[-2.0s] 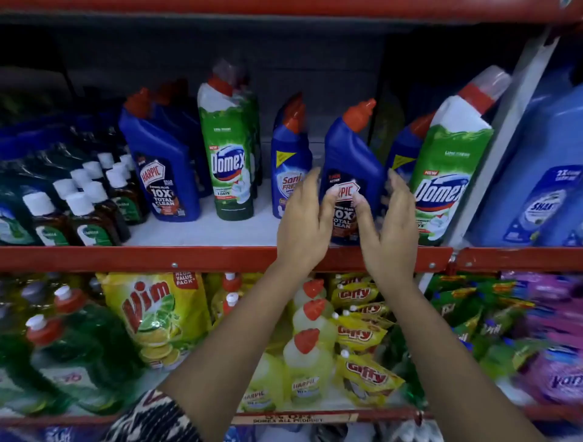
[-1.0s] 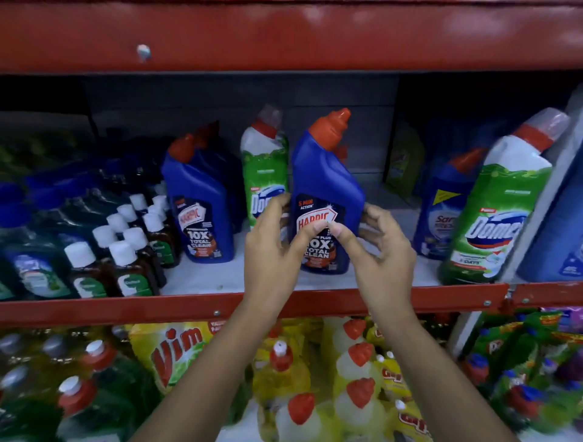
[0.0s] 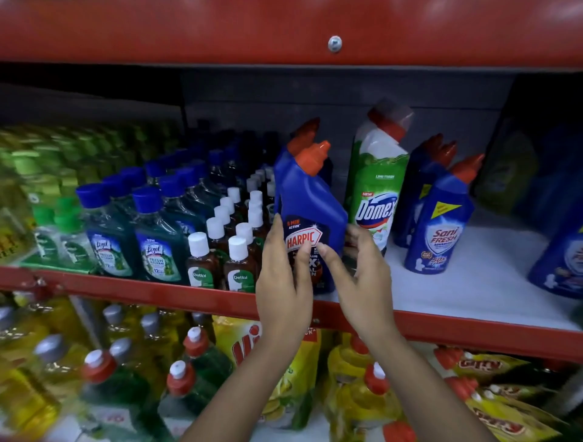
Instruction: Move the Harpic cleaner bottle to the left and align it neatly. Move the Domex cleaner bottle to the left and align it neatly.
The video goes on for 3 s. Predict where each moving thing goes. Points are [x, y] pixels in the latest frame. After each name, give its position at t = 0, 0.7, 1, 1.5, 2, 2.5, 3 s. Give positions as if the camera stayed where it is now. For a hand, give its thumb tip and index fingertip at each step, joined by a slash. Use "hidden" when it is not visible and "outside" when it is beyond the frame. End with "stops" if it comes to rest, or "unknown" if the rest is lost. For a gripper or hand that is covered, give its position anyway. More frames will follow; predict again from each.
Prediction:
green and white Domex bottle: outside outside outside outside outside [463, 210] [403, 212]
left hand: [304, 244]/[278, 212] [506, 291]/[486, 238] outside outside outside [436, 248]/[417, 217] [385, 248]/[367, 218]
right hand: [322, 243]/[337, 223] [531, 292]/[577, 246] outside outside outside [470, 245]/[476, 230] [412, 243]/[416, 229]

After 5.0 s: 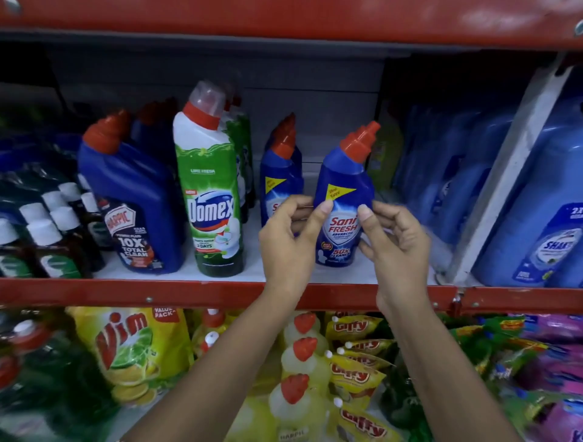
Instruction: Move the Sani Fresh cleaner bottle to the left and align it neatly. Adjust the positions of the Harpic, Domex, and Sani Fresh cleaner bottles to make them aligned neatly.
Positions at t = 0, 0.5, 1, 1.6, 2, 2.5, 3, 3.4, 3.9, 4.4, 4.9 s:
green and white Domex bottle: [209, 182] [209, 182] [209, 182] [209, 182] [209, 182] [209, 182] [209, 182] [209, 182] [201, 190] [192, 190] [194, 189]
blue Sani Fresh bottle: [343, 200] [290, 213] stops
left hand: [329, 202]/[324, 201] [278, 218]/[274, 211] [248, 217]/[256, 210] [25, 227]/[86, 205] [6, 226]/[102, 205] [0, 230]/[94, 209] [0, 230]/[86, 207] [87, 206]/[172, 196] [108, 198]/[189, 204] [116, 216]/[180, 202] [120, 214]/[178, 200]
right hand: [365, 209]/[367, 203] [312, 218]/[314, 211] [320, 207]/[320, 203] [138, 229]/[164, 210] [147, 220]/[139, 214] [135, 222]/[141, 210] [132, 224]/[139, 209] [214, 212]/[228, 197] [212, 224]/[218, 215] stops

